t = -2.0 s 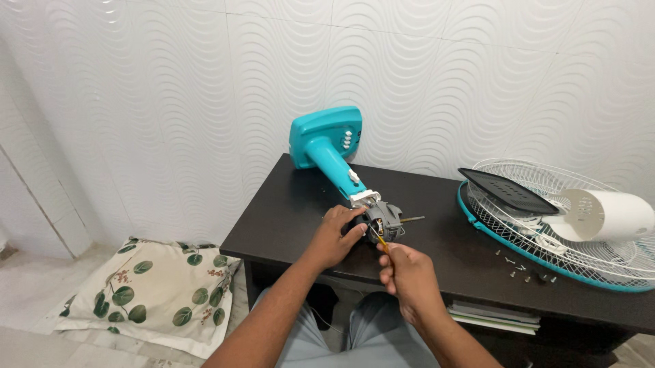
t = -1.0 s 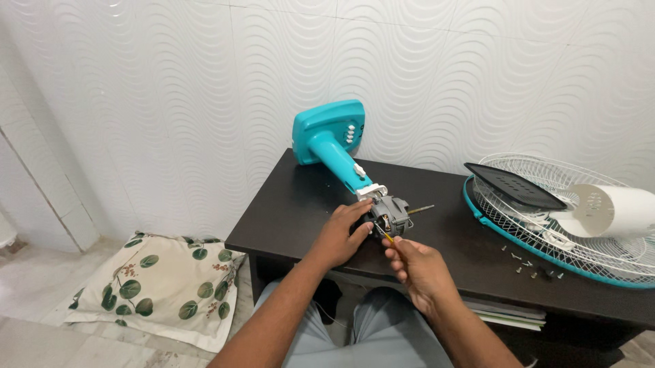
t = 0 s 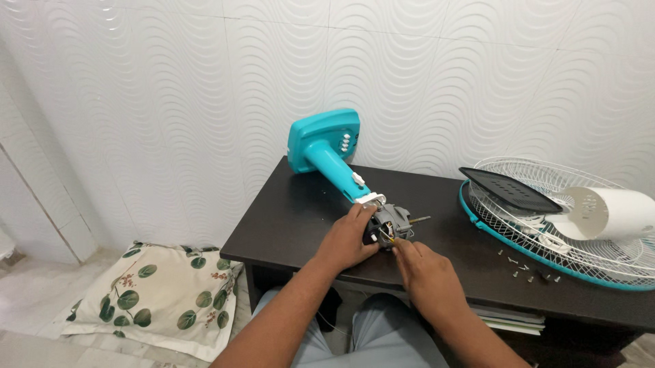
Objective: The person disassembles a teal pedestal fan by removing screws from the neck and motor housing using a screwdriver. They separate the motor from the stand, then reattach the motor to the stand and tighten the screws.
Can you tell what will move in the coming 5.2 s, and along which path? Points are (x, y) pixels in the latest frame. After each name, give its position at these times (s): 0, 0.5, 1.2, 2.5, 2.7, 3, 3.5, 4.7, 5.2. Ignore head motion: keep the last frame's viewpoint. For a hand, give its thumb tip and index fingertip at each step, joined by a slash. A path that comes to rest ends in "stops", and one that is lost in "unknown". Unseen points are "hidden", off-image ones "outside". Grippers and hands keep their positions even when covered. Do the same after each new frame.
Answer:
left hand: (378, 246)/(375, 206) (378, 247)/(377, 201) (380, 246)/(375, 205) (377, 243)/(372, 201) (381, 242)/(360, 192) (386, 245)/(369, 212) (383, 241)/(372, 205) (377, 241)/(378, 205) (380, 241)/(380, 204)
right hand: (394, 252)/(396, 240) (396, 253)/(401, 244) (400, 245)/(400, 238) (397, 245)/(398, 246) (394, 250)/(397, 243) (398, 247)/(403, 241) (397, 247)/(401, 242) (406, 237)/(395, 245) (403, 238)/(400, 240)

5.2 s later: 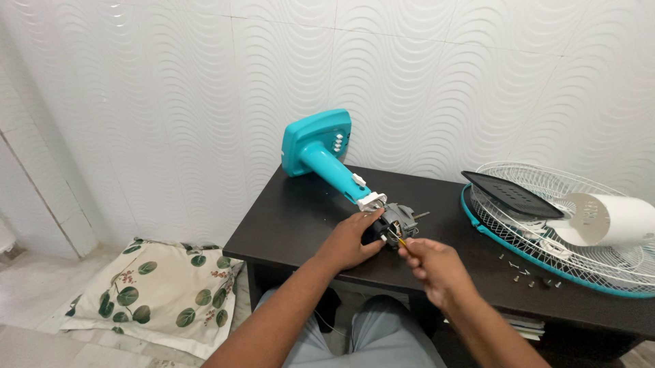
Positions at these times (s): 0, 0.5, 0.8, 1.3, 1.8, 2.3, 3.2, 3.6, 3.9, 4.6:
yellow-handled screwdriver: (402, 244) (401, 244) (406, 248) (419, 247) (437, 247) (442, 262) stops
small metal screw: hidden hidden hidden hidden hidden hidden hidden hidden (554, 245) (380, 251)
left hand: (382, 244)/(382, 208) (384, 245)/(384, 207) (386, 244)/(381, 208) (387, 245)/(382, 208) (389, 240)/(376, 203) (374, 224)/(370, 203) (363, 211)/(356, 193) (363, 211)/(356, 194) (359, 211)/(360, 207) (356, 234)/(360, 217)
right hand: (405, 243)/(402, 244) (402, 248)/(404, 244) (409, 241)/(403, 243) (428, 250)/(417, 253) (435, 255)/(443, 247) (515, 261)/(520, 259) (525, 280)/(527, 277) (525, 274)/(530, 272) (564, 241)/(559, 247) (382, 256)/(380, 251)

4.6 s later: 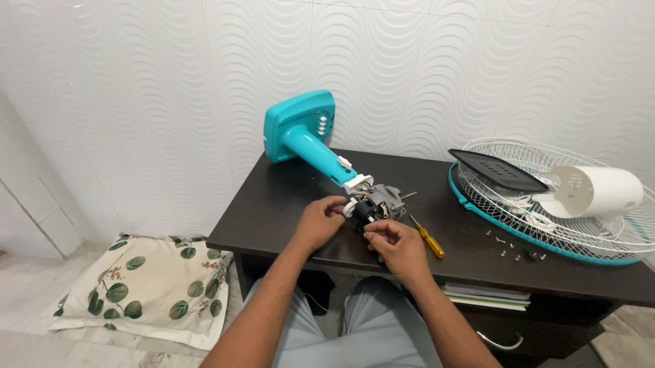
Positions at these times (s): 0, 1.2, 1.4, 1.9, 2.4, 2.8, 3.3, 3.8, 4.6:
yellow-handled screwdriver: (429, 239) (429, 239) (429, 239) (429, 239) (429, 239) (429, 239) (429, 239) (429, 239) (413, 239)
left hand: (341, 216)/(345, 199) (349, 219)/(349, 201) (349, 220)/(351, 204) (351, 220)/(352, 211) (351, 219)/(352, 212) (351, 218)/(353, 211) (351, 219)/(352, 212) (351, 219)/(352, 212) (357, 222)/(353, 211)
right hand: (368, 236)/(365, 231) (363, 231)/(364, 226) (363, 230)/(366, 225) (364, 229)/(367, 227) (362, 229)/(366, 229) (362, 233)/(365, 230) (362, 227)/(367, 227) (361, 230)/(365, 230) (415, 240)/(421, 237)

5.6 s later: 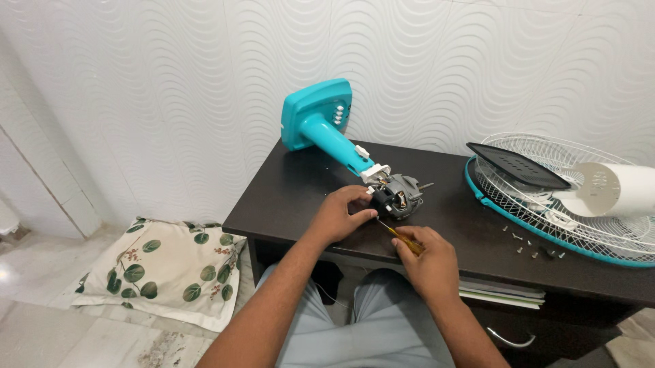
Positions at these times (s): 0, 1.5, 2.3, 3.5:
left hand: (374, 213)/(368, 198) (367, 214)/(384, 193) (373, 211)/(392, 192) (374, 223)/(396, 195)
right hand: (395, 241)/(400, 229) (393, 240)/(400, 233) (400, 235)/(403, 240) (404, 240)/(402, 244)

